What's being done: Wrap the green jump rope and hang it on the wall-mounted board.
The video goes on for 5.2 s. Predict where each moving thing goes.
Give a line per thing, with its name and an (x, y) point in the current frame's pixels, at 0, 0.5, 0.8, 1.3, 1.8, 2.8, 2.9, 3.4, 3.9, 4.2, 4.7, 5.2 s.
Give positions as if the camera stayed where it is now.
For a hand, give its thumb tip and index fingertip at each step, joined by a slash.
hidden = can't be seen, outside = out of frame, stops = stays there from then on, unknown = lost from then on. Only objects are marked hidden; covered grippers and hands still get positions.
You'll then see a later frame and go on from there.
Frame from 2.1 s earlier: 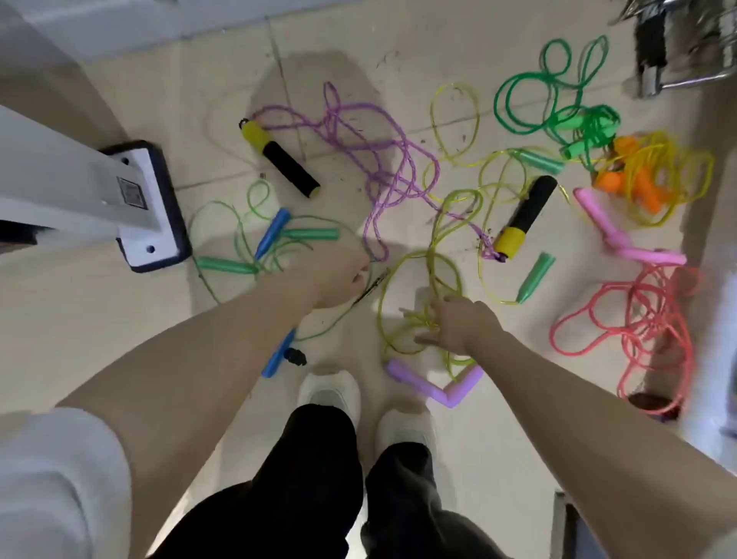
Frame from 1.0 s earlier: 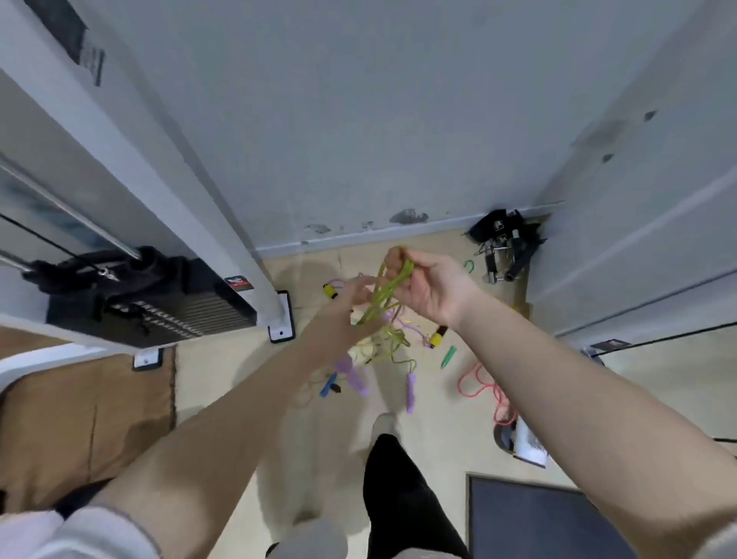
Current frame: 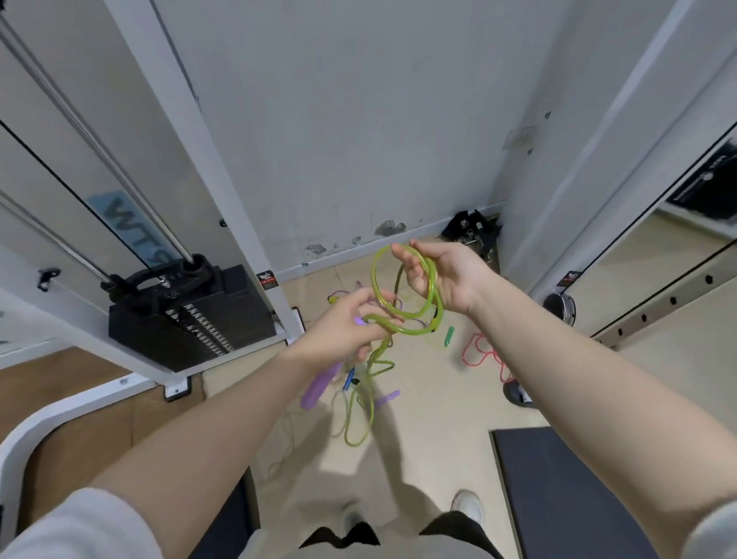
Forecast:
green jump rope with lilac handles: (397, 320) (457, 321) (448, 327) (434, 338) (360, 287) (375, 330) (382, 314) (436, 315) (379, 266) (385, 309) (424, 302) (417, 301)
left hand: (390, 329)/(397, 304) (445, 302)/(436, 269) (431, 319)/(437, 317) (372, 273)/(392, 288) (267, 263)/(272, 275) (311, 247)/(297, 214) (344, 255)/(335, 220) (424, 222)/(430, 261) (342, 203)/(329, 167) (393, 252)/(395, 211) (435, 246)/(428, 281) (393, 223)/(406, 256)
right hand: (408, 246)/(395, 251) (467, 285)/(473, 276) (480, 274)/(476, 282) (447, 294)/(437, 293) (404, 314)/(418, 324) (411, 310)/(413, 315) (402, 319)/(412, 323) (417, 232)/(437, 236) (420, 277)/(425, 291) (400, 312)/(414, 315) (409, 254)/(387, 208) (405, 232)/(395, 232)

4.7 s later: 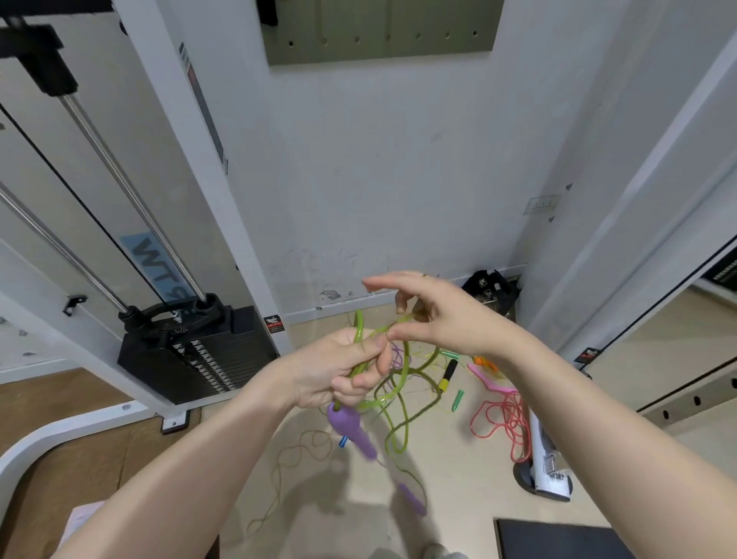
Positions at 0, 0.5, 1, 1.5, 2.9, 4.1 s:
green jump rope with lilac handles: (386, 386) (384, 382) (349, 348) (344, 350) (325, 376) (348, 355)
left hand: (400, 331)/(390, 367) (369, 300)/(378, 333) (312, 284)/(329, 302) (254, 293)/(258, 290) (285, 350)/(294, 353) (353, 321)/(384, 294)
right hand: (381, 332)/(363, 285) (381, 309)/(369, 309) (406, 325)/(421, 342) (408, 339)/(429, 354) (476, 323)/(463, 337) (371, 295)/(390, 332)

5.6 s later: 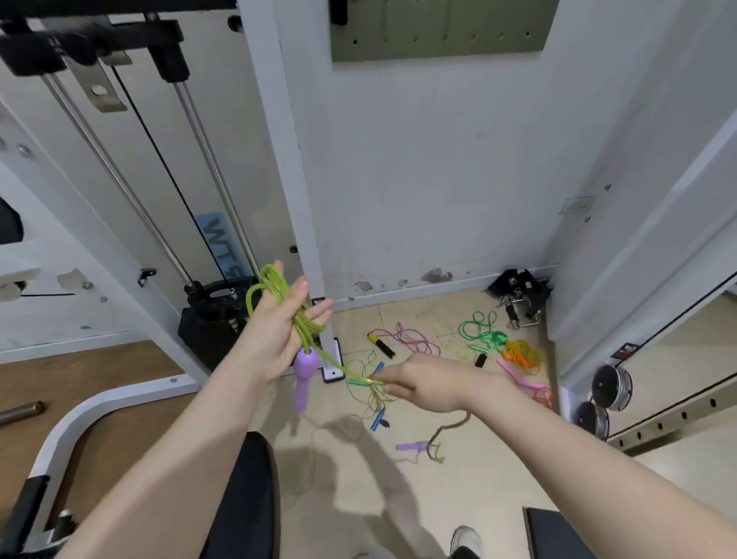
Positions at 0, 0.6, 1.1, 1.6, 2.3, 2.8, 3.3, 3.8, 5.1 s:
green jump rope with lilac handles: (297, 323) (367, 378) (334, 322) (375, 375) (324, 332) (386, 396) (321, 337) (370, 381) (319, 322)
left hand: (306, 284)/(279, 262) (351, 311)/(424, 369) (343, 267)/(338, 240) (363, 304)/(435, 364) (361, 337)/(344, 291) (378, 329)/(438, 397) (338, 301)/(346, 307) (381, 325)/(385, 382) (311, 286)/(317, 306)
right hand: (381, 385)/(376, 385) (383, 320)/(392, 329) (401, 365)/(395, 391) (393, 340)/(418, 333) (381, 418)/(389, 416) (384, 331)/(402, 329) (380, 402)/(366, 396) (378, 351)/(404, 338) (370, 405)/(384, 429)

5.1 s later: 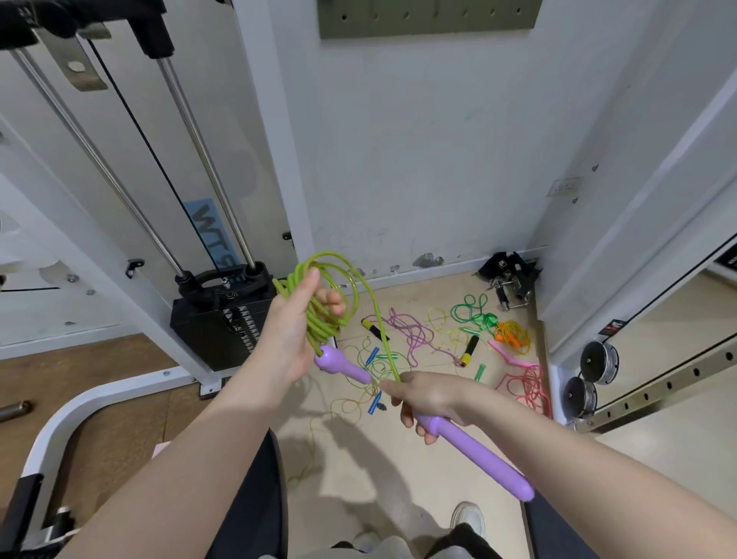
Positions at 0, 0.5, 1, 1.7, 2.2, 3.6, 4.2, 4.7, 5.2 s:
green jump rope with lilac handles: (326, 305) (368, 343) (358, 376) (397, 322) (375, 317) (367, 333) (395, 297) (430, 205) (444, 152)
left hand: (317, 269)/(325, 288) (403, 346)/(395, 369) (378, 295)/(377, 363) (396, 329)/(402, 324) (358, 300)/(356, 308) (366, 312)/(357, 326) (396, 293)/(395, 293) (425, 211)/(424, 214) (435, 155)/(432, 156)
right hand: (378, 385)/(394, 408) (373, 454)/(372, 420) (373, 365)/(368, 299) (405, 316)/(403, 319) (413, 304)/(409, 288) (393, 279)/(393, 241) (424, 315)/(378, 278) (448, 237)/(413, 203) (437, 169)/(431, 155)

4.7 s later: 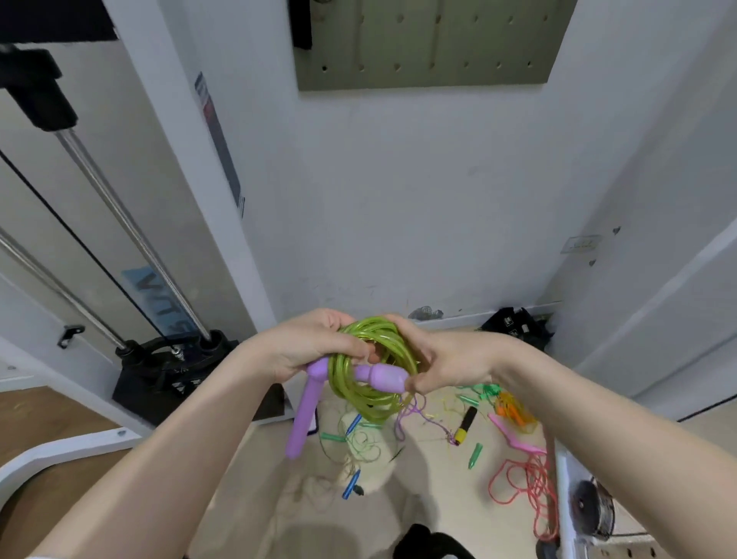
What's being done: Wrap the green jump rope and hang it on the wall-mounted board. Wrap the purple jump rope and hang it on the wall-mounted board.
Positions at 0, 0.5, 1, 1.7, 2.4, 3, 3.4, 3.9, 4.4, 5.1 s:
green jump rope with lilac handles: (371, 369) (416, 255) (382, 186) (389, 138) outside outside outside outside outside hidden
purple jump rope with black-and-yellow handles: (412, 415) (412, 415) (412, 415) (412, 415) (412, 415) (412, 415) (412, 415) (412, 415) (412, 415) (405, 391)
left hand: (372, 360)/(374, 354) (408, 250)/(404, 252) (380, 198)/(378, 200) (383, 145)/(380, 147) outside outside outside (409, 126)/(409, 89) (414, 223)/(417, 216) (396, 406)/(395, 402)
right hand: (407, 387)/(370, 320) (413, 262)/(409, 239) (384, 193)/(366, 193) (391, 138)/(382, 127) outside outside outside (459, 121)/(467, 83) (457, 240)/(452, 243) (450, 419)/(446, 419)

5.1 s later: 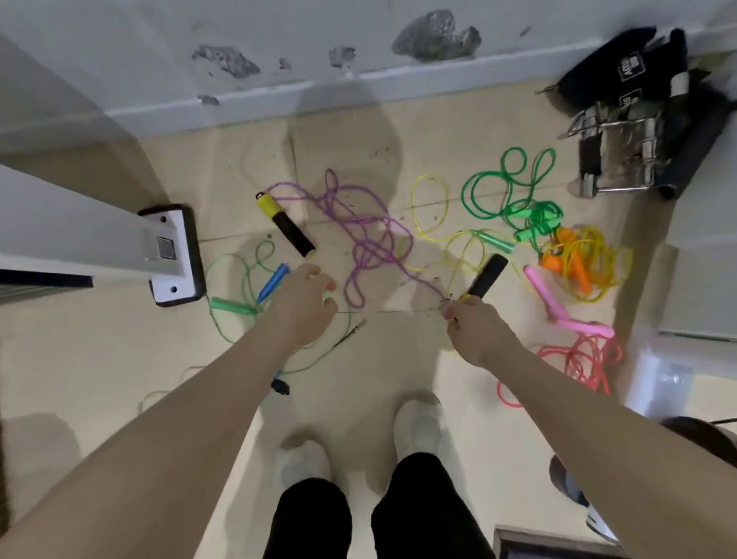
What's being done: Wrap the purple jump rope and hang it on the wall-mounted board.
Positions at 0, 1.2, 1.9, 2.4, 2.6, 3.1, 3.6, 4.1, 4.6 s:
purple jump rope with black-and-yellow handles: (368, 236) (632, 190) hidden hidden hidden hidden hidden hidden hidden
left hand: (329, 296)/(332, 281) outside unknown

